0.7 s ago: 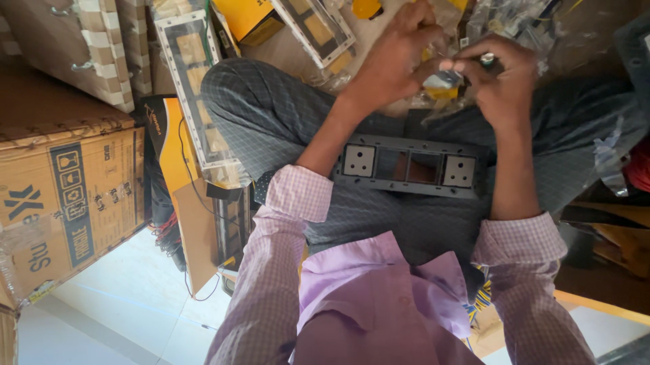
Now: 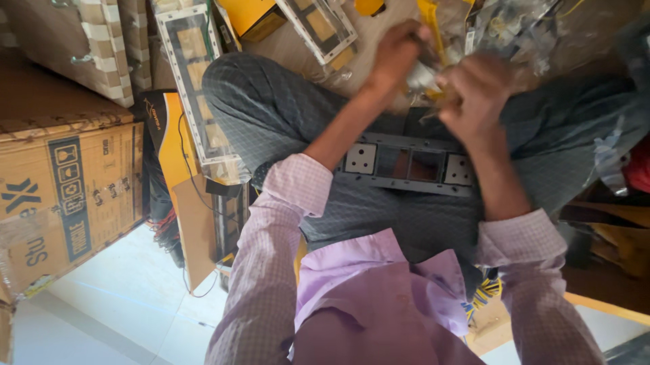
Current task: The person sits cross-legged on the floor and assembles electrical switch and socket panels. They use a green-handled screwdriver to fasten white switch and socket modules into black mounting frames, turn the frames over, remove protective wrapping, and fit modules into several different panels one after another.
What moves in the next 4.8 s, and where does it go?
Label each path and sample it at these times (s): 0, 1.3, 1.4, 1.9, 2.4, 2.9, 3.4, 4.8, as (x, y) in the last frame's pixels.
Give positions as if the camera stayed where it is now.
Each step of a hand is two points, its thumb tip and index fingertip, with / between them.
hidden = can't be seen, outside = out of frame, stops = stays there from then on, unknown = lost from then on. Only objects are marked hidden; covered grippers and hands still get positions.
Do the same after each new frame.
dark grey mounting frame with two sockets: (408, 164) (408, 164) (408, 164) (408, 164) (408, 164) (408, 164) (408, 164) (404, 129)
white and grey switch module: (427, 76) (506, 48) (480, 51) (433, 54) (450, 48) (454, 38) (453, 101) (472, 168)
green-handled screwdriver: hidden (491, 95) (491, 92) (490, 74) (489, 56) hidden hidden (453, 203)
clear plastic wrapper: (429, 81) (487, 45) (468, 52) (458, 64) (448, 74) (447, 59) hidden hidden
left hand: (430, 32)/(433, 39) (411, 4)/outside (429, 36)/(433, 29) (415, 77)/(441, 50) (442, 56)/(455, 25) (447, 48)/(453, 8) (397, 12)/(398, 8) (420, 113)/(425, 96)
right hand: (443, 89)/(451, 80) (503, 54)/(518, 30) (478, 62)/(486, 39) (440, 60)/(442, 40) (464, 51)/(472, 51) (475, 59)/(474, 47) (451, 104)/(468, 84) (483, 163)/(486, 153)

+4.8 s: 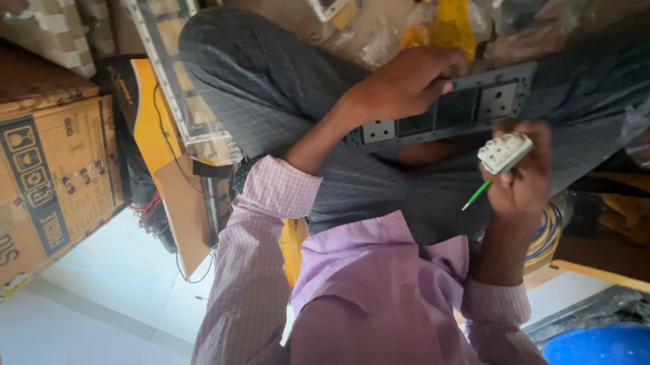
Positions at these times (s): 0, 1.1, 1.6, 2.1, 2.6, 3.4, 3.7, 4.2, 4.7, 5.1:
dark grey mounting frame with two sockets: (439, 112) (447, 123) (450, 126) (449, 123) (449, 123) (450, 126) (451, 126) (450, 128) (455, 130) (459, 126)
white and grey switch module: (505, 152) (522, 132) (475, 122) (493, 132) (479, 148) (476, 119) (477, 121) (508, 126) (486, 121) (483, 122)
green-handled screwdriver: (481, 190) (493, 190) (494, 155) (502, 177) (501, 182) (491, 148) (495, 153) (509, 184) (522, 155) (499, 150)
left hand: (451, 91)/(458, 72) (451, 103)/(455, 88) (457, 104)/(458, 91) (455, 102)/(451, 91) (458, 100)/(456, 91) (465, 113)/(464, 92) (461, 108)/(469, 90) (459, 107)/(466, 92) (465, 107)/(476, 93) (465, 105)/(477, 88)
right hand: (518, 147)/(521, 135) (544, 130)/(511, 118) (462, 133)/(489, 133) (494, 147)/(510, 130) (513, 145)/(496, 137) (463, 134)/(492, 121) (465, 136)/(491, 126) (514, 135)/(513, 126) (480, 135)/(504, 126) (475, 127)/(493, 124)

